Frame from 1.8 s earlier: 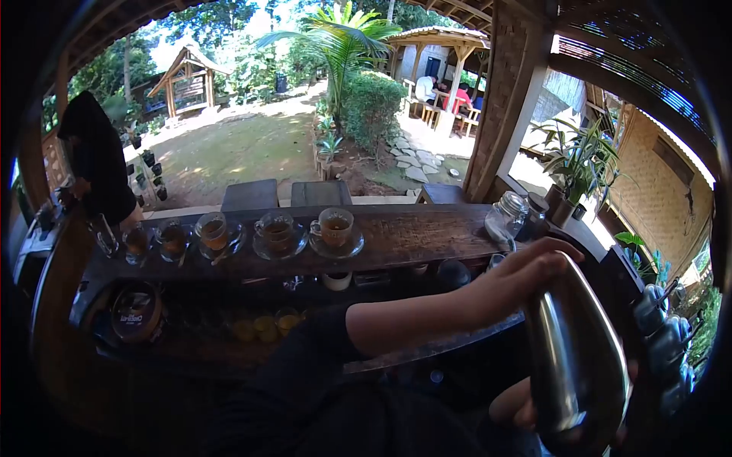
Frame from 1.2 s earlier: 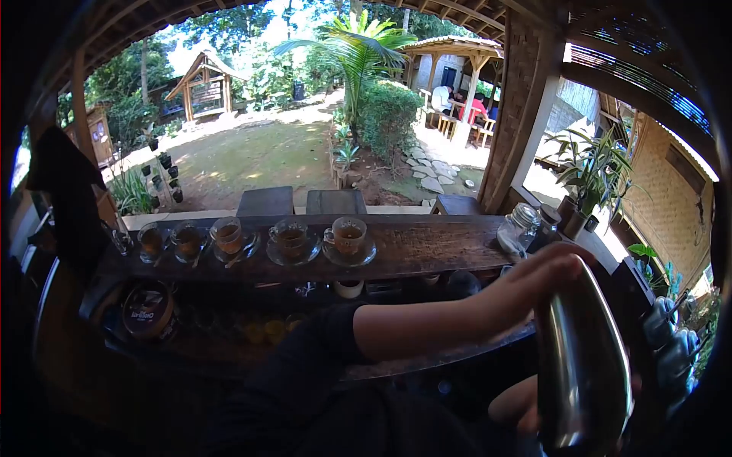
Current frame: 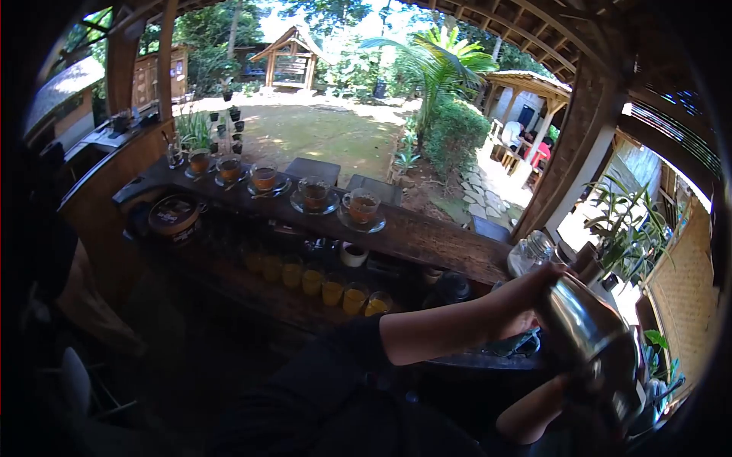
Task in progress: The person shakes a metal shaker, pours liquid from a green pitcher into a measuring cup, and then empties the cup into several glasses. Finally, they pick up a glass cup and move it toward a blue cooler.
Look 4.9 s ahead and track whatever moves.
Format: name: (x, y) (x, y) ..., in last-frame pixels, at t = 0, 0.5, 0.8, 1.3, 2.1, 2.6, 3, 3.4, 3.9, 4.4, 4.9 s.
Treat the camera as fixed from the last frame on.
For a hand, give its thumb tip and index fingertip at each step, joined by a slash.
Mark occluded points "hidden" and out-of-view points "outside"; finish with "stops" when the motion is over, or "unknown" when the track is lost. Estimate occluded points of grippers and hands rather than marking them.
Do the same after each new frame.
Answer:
stainless steel cocktail shaker: (589, 340) (422, 316) (284, 209) (173, 217) (141, 218) (157, 221) (145, 226) (143, 255) (214, 264) (235, 238) (170, 245)
left hand: (558, 271)/(569, 284) (407, 226)/(443, 230) (284, 214)/(312, 208) (188, 211)/(206, 203) (156, 220)/(167, 211) (163, 223)/(175, 212) (146, 232)/(157, 216) (154, 233)/(157, 225) (225, 239)/(239, 234) (218, 243)/(242, 235) (186, 208)/(205, 199)
right hand: (560, 348)/(630, 354) (395, 352)/(440, 355) (258, 255)/(252, 208) (154, 257)/(130, 210) (126, 245)/(113, 211) (142, 252)/(129, 204) (141, 264)/(128, 215) (151, 297)/(130, 284) (210, 300)/(197, 272) (221, 289)/(226, 226) (168, 289)/(150, 265)

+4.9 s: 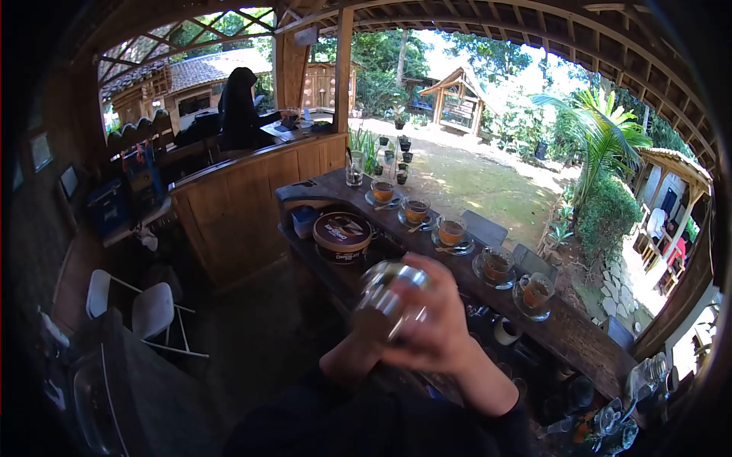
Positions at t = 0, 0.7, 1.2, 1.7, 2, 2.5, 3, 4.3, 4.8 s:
stainless steel cocktail shaker: (387, 303) (375, 304) (419, 303) (442, 379) (470, 354) (459, 311) (423, 317) (627, 432) hidden
left hand: (400, 260)/(427, 261) (388, 268)/(409, 267) (409, 281)/(431, 283) (437, 318)/(459, 309) (455, 333)/(486, 327) (437, 308)/(467, 304) (415, 276)/(436, 270) (625, 366)/(629, 393) unknown
right hand: (376, 352)/(388, 341) (376, 329)/(372, 307) (407, 345)/(417, 326) (447, 424)/(475, 435) (464, 399)/(511, 369) (436, 370)/(486, 323) (406, 357)/(431, 345) unknown

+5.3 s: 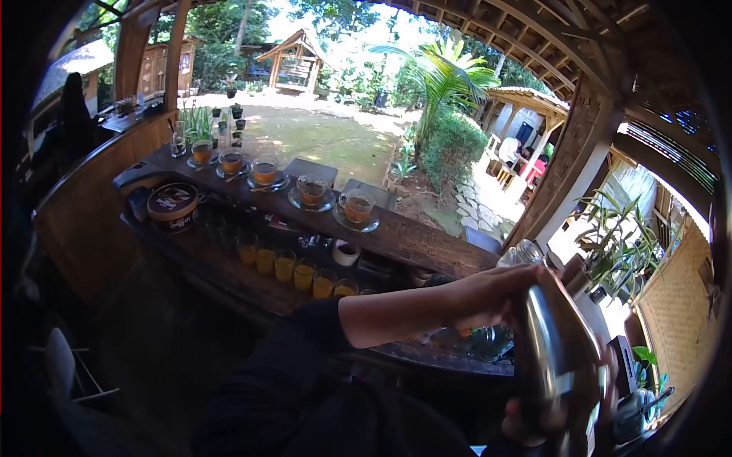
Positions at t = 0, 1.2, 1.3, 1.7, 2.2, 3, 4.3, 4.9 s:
stainless steel cocktail shaker: (557, 363) (485, 240) (481, 286) (445, 232) (508, 276) (546, 293) (479, 258) (471, 314)
left hand: (531, 262)/(550, 281) (467, 198)/(486, 221) (471, 197)/(493, 200) (427, 200)/(446, 222) (464, 206)/(478, 218) (512, 254)/(521, 273) (443, 197)/(460, 218) (452, 228)/(471, 256)
right hand: (513, 366)/(609, 349) (449, 265)/(542, 228) (415, 280)/(520, 246) (408, 246)/(493, 221) (476, 305)/(564, 324) (525, 314)/(601, 317) (465, 279)/(548, 293) (428, 300)/(532, 309)

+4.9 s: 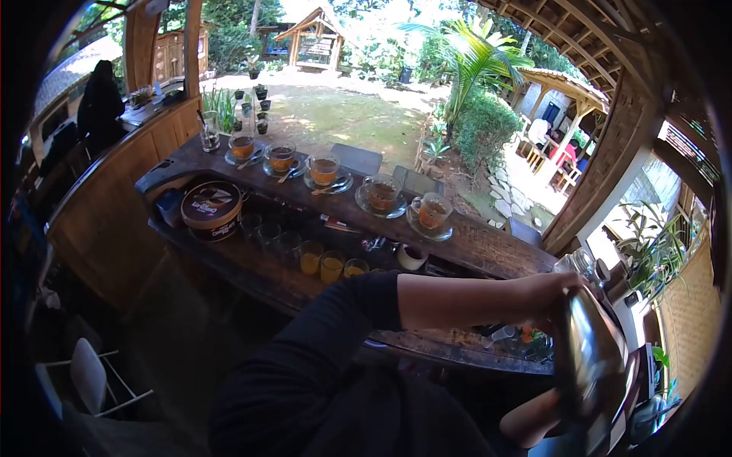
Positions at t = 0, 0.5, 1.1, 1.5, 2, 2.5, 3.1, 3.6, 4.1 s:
stainless steel cocktail shaker: (589, 363) (600, 388) (613, 364) (614, 379) (607, 348) (596, 336) (557, 379) (570, 375) (593, 366)
left hand: (577, 281)/(583, 303) (612, 307)/(616, 324) (596, 312)/(599, 324) (602, 309)/(608, 323) (585, 307)/(593, 316) (569, 289)/(576, 304) (570, 277)/(579, 290) (570, 289)/(580, 291) (581, 310)/(582, 317)
right hand: (566, 357)/(631, 363) (582, 383)/(643, 380) (601, 378)/(648, 374) (592, 392)/(643, 389) (586, 379)/(641, 374) (569, 375)/(628, 370) (556, 417)/(601, 381) (548, 419)/(604, 405) (574, 397)/(617, 399)

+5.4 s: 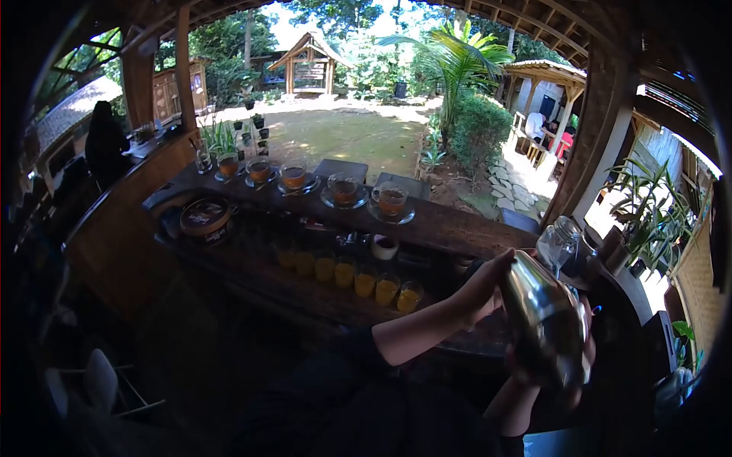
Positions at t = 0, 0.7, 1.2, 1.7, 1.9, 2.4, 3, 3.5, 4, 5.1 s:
stainless steel cocktail shaker: (546, 323) (277, 260) (182, 231) (202, 240) (257, 193) (297, 232) (322, 364) (283, 308) (244, 231) (241, 227)
left hand: (508, 255)/(533, 260) (296, 197)/(320, 188) (200, 179)/(214, 165) (210, 176)/(228, 164) (248, 182)/(269, 176) (283, 218)/(303, 209) (278, 269)/(305, 269) (267, 223)/(291, 225) (239, 213)/(254, 208) (252, 206)/(266, 201)
right hand: (509, 321)/(587, 320) (266, 312)/(239, 310) (180, 276)/(152, 280) (204, 304)/(178, 302) (242, 238)/(224, 213) (290, 294)/(277, 290) (363, 428)/(351, 450) (297, 352)/(284, 367) (239, 261)/(237, 216) (229, 266)/(210, 234)

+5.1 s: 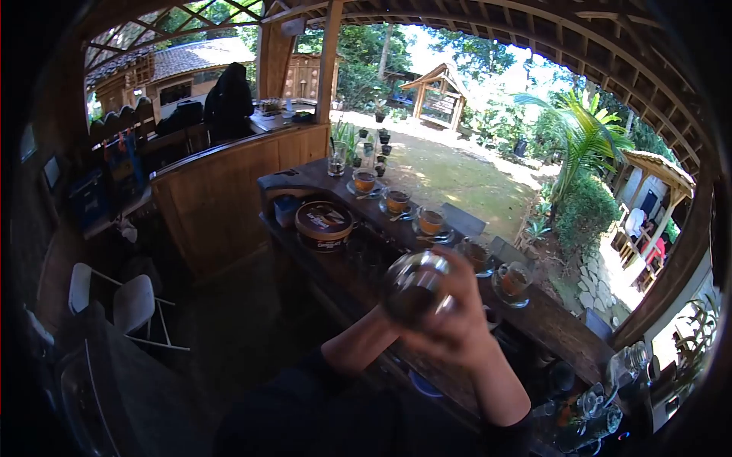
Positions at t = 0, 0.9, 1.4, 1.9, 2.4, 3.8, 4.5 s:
stainless steel cocktail shaker: (419, 291) (489, 399) (453, 384) (384, 321) (479, 339) (647, 439) hidden
left hand: (419, 261)/(437, 263) (475, 332)/(501, 337) (456, 293)/(478, 304) (409, 252)/(427, 260) (490, 265)/(507, 279) (641, 401)/(641, 414) (655, 385)/(659, 402)
right hand: (403, 335)/(421, 316) (480, 446)/(508, 439) (451, 437)/(453, 443) (375, 367)/(357, 383) (452, 367)/(487, 347) unknown

